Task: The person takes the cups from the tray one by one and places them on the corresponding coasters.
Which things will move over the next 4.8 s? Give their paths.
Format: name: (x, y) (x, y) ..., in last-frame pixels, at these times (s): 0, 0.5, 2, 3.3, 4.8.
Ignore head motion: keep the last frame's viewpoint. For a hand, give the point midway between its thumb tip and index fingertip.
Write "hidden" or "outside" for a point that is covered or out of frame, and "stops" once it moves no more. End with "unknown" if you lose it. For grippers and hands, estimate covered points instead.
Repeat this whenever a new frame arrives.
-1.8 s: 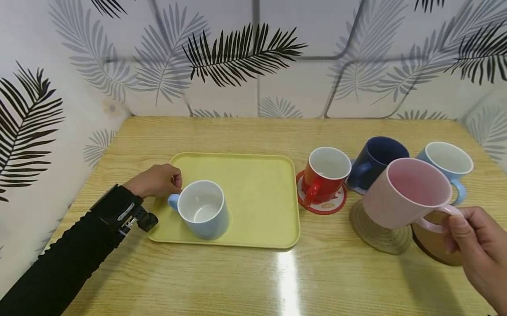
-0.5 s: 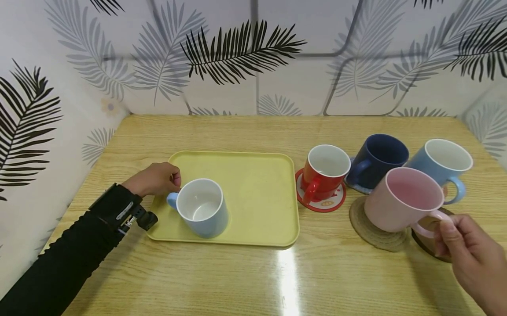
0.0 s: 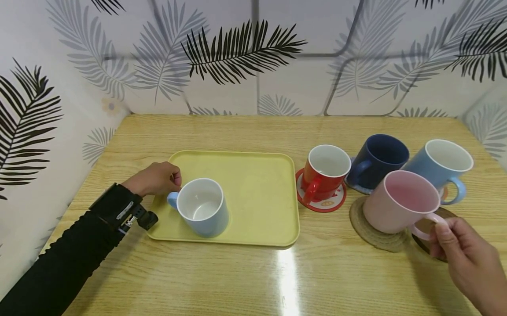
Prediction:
light blue mug with white inside: (202, 207) (202, 207) (203, 207) (259, 184) (266, 193)
right hand: (421, 226) (419, 227) (443, 208) (404, 212) (326, 217)

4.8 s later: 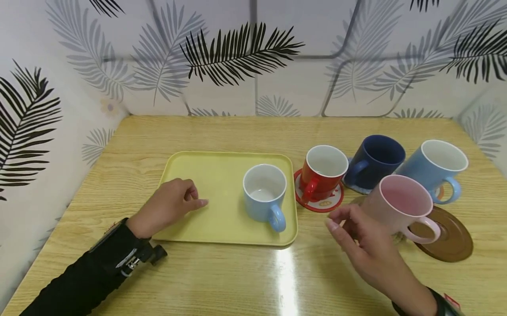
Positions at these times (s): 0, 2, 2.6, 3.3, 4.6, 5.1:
light blue mug with white inside: (265, 193) (269, 189) (299, 166) (362, 142) hidden hidden
right hand: (324, 216) (292, 212) (324, 195) (385, 176) unknown

